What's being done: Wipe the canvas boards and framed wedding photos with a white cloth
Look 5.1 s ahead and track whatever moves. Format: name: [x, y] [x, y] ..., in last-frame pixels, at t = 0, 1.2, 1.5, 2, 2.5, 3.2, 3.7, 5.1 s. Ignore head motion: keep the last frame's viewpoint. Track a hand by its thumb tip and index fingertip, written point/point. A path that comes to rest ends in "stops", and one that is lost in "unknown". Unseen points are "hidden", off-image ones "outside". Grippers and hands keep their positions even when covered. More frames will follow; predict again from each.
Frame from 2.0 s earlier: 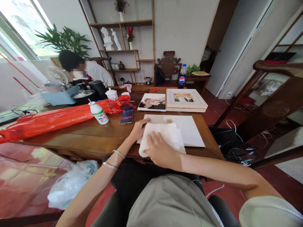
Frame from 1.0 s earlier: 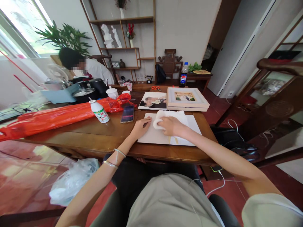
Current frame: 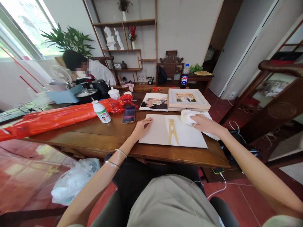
white cloth: [195, 119] [189, 121] [190, 121] [190, 119] [194, 134] [194, 131] [188, 117] [174, 125]
right hand: [194, 123]/[191, 123] [184, 135]/[185, 133] [186, 133]/[186, 133] [183, 129]/[184, 129] [189, 150]/[189, 150] [188, 145]/[187, 148] [178, 122]/[178, 122] [166, 136]/[164, 135]

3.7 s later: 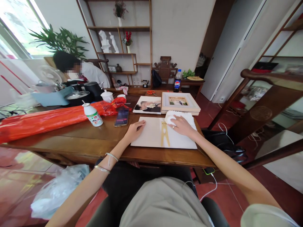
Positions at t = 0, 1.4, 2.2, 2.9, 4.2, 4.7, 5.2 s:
white cloth: [180, 119] [166, 127] [162, 121] [157, 118] [182, 129] [181, 121] [176, 133]
right hand: [170, 124]/[171, 125] [159, 138]/[156, 137] [149, 129]/[149, 128] [150, 122]/[146, 119] [182, 143]/[178, 144] [172, 132]/[174, 131] [174, 149]/[171, 149]

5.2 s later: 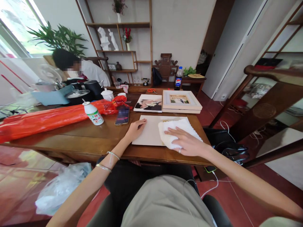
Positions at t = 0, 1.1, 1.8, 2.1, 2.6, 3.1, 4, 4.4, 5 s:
white cloth: [178, 131] [167, 118] [162, 125] [158, 134] [160, 115] [166, 115] [181, 117] [180, 131] [159, 128]
right hand: [175, 148]/[173, 148] [157, 124]/[158, 124] [146, 135]/[146, 132] [141, 146]/[142, 142] [153, 122]/[149, 119] [162, 120]/[157, 119] [178, 126]/[175, 126] [182, 145]/[178, 149] [154, 142]/[147, 139]

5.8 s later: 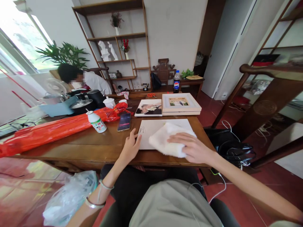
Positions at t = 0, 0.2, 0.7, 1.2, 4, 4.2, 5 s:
white cloth: [170, 139] [191, 130] [191, 130] [193, 127] [186, 139] stops
black bridal canvas board with pale back: [154, 128] [154, 128] [166, 133] [166, 123] hidden [127, 137] [142, 116]
white canvas board with couple portrait: [149, 108] [149, 108] [149, 108] [149, 108] [143, 102] [139, 99] [141, 96]
left hand: [140, 135]/[137, 129] [144, 136]/[139, 129] [133, 127]/[136, 126] [135, 125]/[136, 115] unknown
right hand: [185, 151]/[181, 158] [191, 144]/[190, 147] [183, 150]/[188, 146] [192, 141]/[190, 141] [151, 105]/[148, 104] [149, 100]/[146, 100] [149, 98]/[143, 97]

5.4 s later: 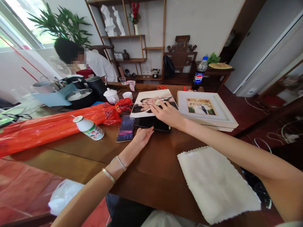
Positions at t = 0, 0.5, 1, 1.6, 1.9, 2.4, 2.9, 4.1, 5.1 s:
white cloth: [217, 183] [217, 183] [217, 183] [217, 183] [217, 183] [208, 173] [209, 173] [211, 170] [203, 168]
white canvas board with couple portrait: [153, 103] [157, 106] [159, 106] stops
left hand: [155, 126]/[150, 125] [162, 122]/[157, 119] [160, 121]/[158, 120] [159, 121]/[158, 117] [158, 119]/[157, 120] [157, 120]/[155, 121] [157, 119]/[155, 120] [199, 186]/[191, 157] [183, 187]/[199, 174]
right hand: [159, 111]/[150, 106] [159, 115]/[152, 109] [161, 116]/[153, 110] [167, 122]/[155, 113] [210, 124]/[204, 113] [208, 190]/[200, 161] [209, 182]/[202, 167] [215, 191]/[205, 173] [223, 181]/[232, 159]

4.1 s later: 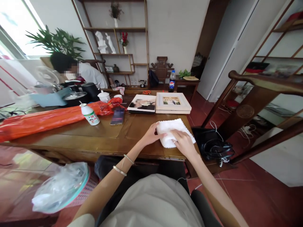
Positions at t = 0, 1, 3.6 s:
white cloth: [174, 132] [172, 135] [182, 130]
white framed wedding photo: [172, 101] [172, 101] [175, 87]
left hand: [164, 135]/[161, 124] [157, 142]/[165, 131] [158, 94]/[155, 96]
right hand: [175, 139]/[169, 131] [178, 133]/[185, 123] [190, 92]/[191, 93]

